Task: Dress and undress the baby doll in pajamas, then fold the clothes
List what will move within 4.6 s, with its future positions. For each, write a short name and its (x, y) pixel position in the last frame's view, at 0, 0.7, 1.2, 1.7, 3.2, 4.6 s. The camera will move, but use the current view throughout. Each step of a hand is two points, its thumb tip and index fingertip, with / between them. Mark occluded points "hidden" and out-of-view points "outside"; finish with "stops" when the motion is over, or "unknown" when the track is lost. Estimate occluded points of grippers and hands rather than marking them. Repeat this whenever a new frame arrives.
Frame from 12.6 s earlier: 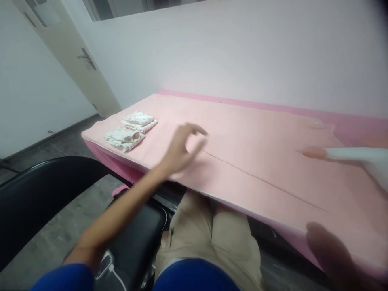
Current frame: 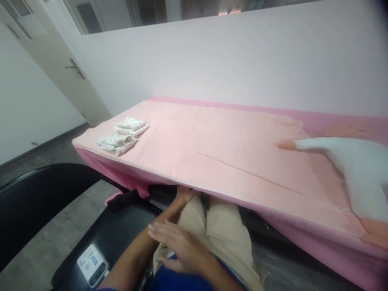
white pajama shirt with blue-green print: (116, 141) (116, 141) (119, 144) (121, 143) (276, 267) (276, 238)
left hand: (194, 189)/(194, 186) (106, 170)/(108, 168) (114, 138)/(103, 144) (132, 149)/(120, 141) (258, 249)/(255, 254) (259, 241)/(250, 203)
right hand: (158, 264)/(149, 236) (162, 269)/(168, 262) (168, 254)/(183, 261) (169, 247)/(181, 261) unknown

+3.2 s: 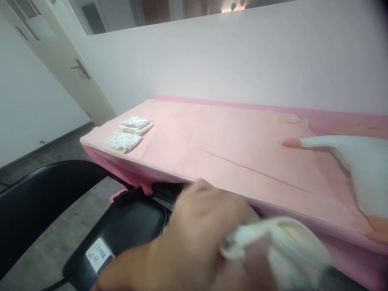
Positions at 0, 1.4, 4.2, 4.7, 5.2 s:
white pajama shirt with blue-green print: (282, 251) (280, 232) (233, 141) stops
left hand: (266, 234)/(262, 240) (265, 232)/(255, 198) (227, 130)/(227, 129) (228, 132)/(229, 129) (229, 125)/(226, 123)

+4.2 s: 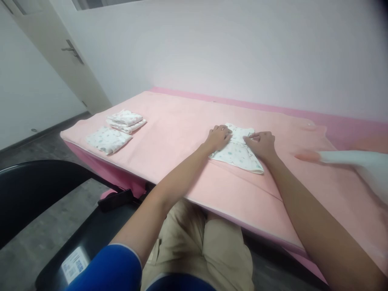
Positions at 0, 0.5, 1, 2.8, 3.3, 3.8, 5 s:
white pajama shirt with blue-green print: (238, 149) (237, 149) (235, 150) (233, 145) (228, 143) (228, 143) (225, 140)
left hand: (231, 135)/(232, 133) (232, 137)/(234, 134) (234, 130)/(231, 127) (203, 120)/(200, 124) (198, 116)/(195, 121) (197, 119)/(195, 113) (281, 141)/(278, 139)

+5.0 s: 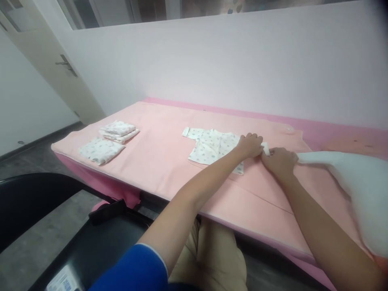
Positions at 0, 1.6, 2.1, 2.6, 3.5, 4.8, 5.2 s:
white pajama shirt with blue-green print: (215, 146) (215, 147) (215, 147) (214, 148) (219, 149) (221, 152) (230, 152)
left hand: (263, 146)/(261, 143) (260, 152)/(258, 148) (261, 151)/(261, 139) (262, 152)/(259, 144) (212, 147)/(216, 141) (229, 137)/(223, 138) (241, 134)/(241, 138)

